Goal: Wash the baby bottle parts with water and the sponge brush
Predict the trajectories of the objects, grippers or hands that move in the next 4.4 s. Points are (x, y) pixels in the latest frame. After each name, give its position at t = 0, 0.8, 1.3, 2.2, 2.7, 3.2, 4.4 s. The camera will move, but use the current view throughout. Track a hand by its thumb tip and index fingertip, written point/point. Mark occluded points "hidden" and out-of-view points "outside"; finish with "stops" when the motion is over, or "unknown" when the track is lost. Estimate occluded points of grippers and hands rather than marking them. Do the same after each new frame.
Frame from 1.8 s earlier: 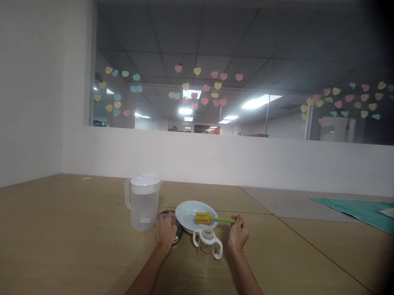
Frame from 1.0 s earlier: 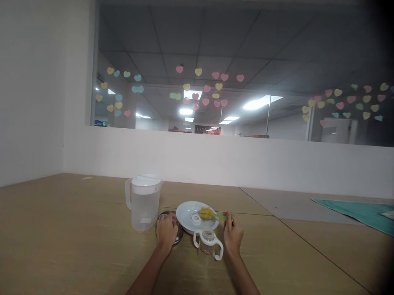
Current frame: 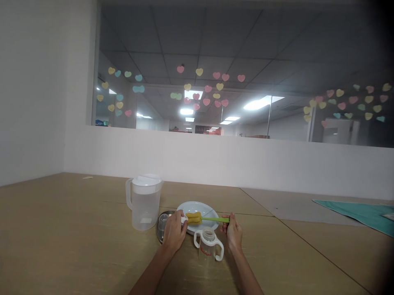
yellow sponge brush with green handle: (206, 219) (203, 214) (207, 210) (208, 213) (209, 215) (211, 215) (216, 214)
clear baby bottle with white handles: (208, 244) (208, 244) (208, 244) (208, 244) (208, 244) (208, 244) (184, 215)
bottle nipple with white collar: (183, 219) (180, 216) (180, 212) (168, 214) (173, 225) hidden (166, 233)
left hand: (183, 220)/(185, 216) (183, 219)/(179, 214) (180, 215)/(181, 208) (170, 210)/(168, 206) (175, 220)/(172, 219) (186, 221)/(186, 220) (191, 218)/(184, 208)

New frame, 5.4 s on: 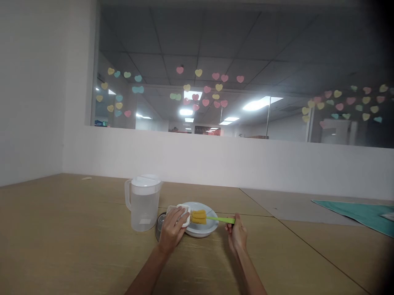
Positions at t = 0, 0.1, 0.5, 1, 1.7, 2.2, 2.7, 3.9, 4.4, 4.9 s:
yellow sponge brush with green handle: (212, 219) (212, 219) (207, 218) (205, 219) (210, 220) (231, 215) hidden (219, 234) stops
clear baby bottle with white handles: (179, 215) (179, 215) (181, 217) (183, 217) (181, 217) (178, 216) (195, 231) (201, 244) (201, 248) (201, 248)
left hand: (182, 221)/(189, 213) (182, 221)/(190, 214) (182, 223)/(192, 215) (184, 224)/(195, 215) (181, 222)/(193, 214) (182, 219)/(188, 211) (195, 229)/(187, 214) (191, 225)/(192, 226) (189, 222)/(192, 229) (172, 215)/(176, 219)
right hand: (236, 211)/(230, 219) (235, 210)/(229, 219) (229, 209)/(222, 217) (227, 209)/(221, 217) (232, 212)/(228, 219) (247, 227)/(247, 232) unknown

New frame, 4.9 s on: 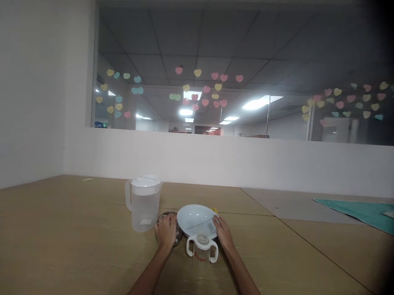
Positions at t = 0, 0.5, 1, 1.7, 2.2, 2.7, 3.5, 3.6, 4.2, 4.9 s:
thin wire straw brush: (201, 223) (199, 220) (207, 220) (210, 218) (211, 217) (211, 214) (210, 214) (210, 215) (210, 217) (202, 219)
clear bottle straw with weighted end: hidden hidden hidden (173, 219) (178, 219) (189, 222) (189, 218) (190, 218) (191, 220) (192, 221)
left hand: (172, 215)/(176, 220) (170, 217)/(175, 218) (169, 220)/(174, 219) (173, 219)/(175, 221) (181, 215)/(182, 212) (191, 222)/(195, 219) stops
right hand: (213, 217)/(212, 216) (214, 215)/(214, 214) (226, 213)/(225, 213) (228, 215)/(227, 212) (226, 215)/(225, 212) (234, 213)/(236, 212) (234, 212)/(237, 214) (234, 213)/(237, 214) (233, 212)/(236, 214) (216, 213)/(217, 212)

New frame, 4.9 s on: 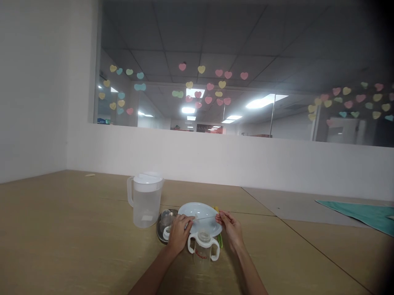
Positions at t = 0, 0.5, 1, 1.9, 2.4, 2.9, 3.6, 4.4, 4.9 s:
clear bottle straw with weighted end: (194, 219) (195, 219) (194, 216) (198, 220) (199, 217) (197, 215) (200, 217) stops
right hand: (218, 212)/(219, 211) (220, 212)/(220, 210) (219, 213)/(218, 211) (209, 218)/(207, 217) (216, 213)/(215, 211) (214, 214)/(214, 211) (211, 216)/(208, 214) (223, 208)/(224, 228) (227, 207)/(227, 225)

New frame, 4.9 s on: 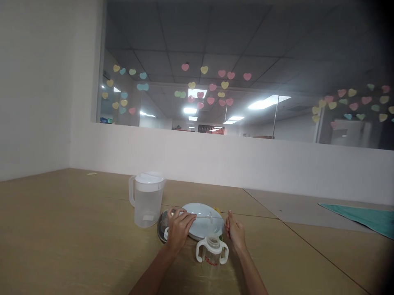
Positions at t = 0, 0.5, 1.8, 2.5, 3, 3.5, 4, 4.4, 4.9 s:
bottle nipple with white collar: (167, 234) (167, 234) (167, 234) (167, 234) (167, 234) (167, 234) (167, 234) (172, 226) (177, 217)
clear bottle straw with weighted end: (203, 216) (206, 220) (203, 218) (199, 218) (212, 225) (212, 248) (209, 249) stops
left hand: (195, 218)/(200, 215) (198, 219)/(204, 216) (195, 217)/(200, 216) (196, 212)/(199, 210) (214, 219)/(215, 220) (210, 230)/(220, 230) (215, 244)/(217, 232) (179, 219)/(184, 216) (174, 215)/(178, 214)
right hand: (229, 209)/(228, 227) (248, 216)/(243, 230) (243, 222)/(236, 233) (239, 223)/(232, 234) (238, 224)/(232, 235) (238, 224)/(232, 234) (236, 222)/(231, 234) (234, 220)/(229, 234) (235, 219)/(229, 226)

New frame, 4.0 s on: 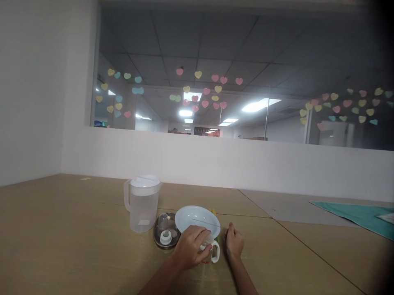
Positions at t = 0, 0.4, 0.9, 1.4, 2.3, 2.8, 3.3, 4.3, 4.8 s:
bottle nipple with white collar: (166, 238) (169, 229) (173, 219) (194, 219) (200, 224) (198, 223) (201, 227) (227, 224) (216, 228)
left hand: (209, 245)/(212, 232) (175, 222)/(179, 218) (169, 218)/(173, 216) (188, 223)/(190, 224) (194, 231)/(197, 231) (192, 230)/(197, 231) (193, 234)/(198, 234) (207, 242)/(209, 234) (206, 238)/(210, 234)
right hand: (230, 222)/(225, 234) (228, 220)/(224, 234) (229, 219)/(224, 226) (215, 219)/(212, 215) (208, 226)/(204, 228) (233, 221)/(232, 218) (235, 223)/(236, 211) (228, 219)/(226, 216) (212, 228)/(217, 222)

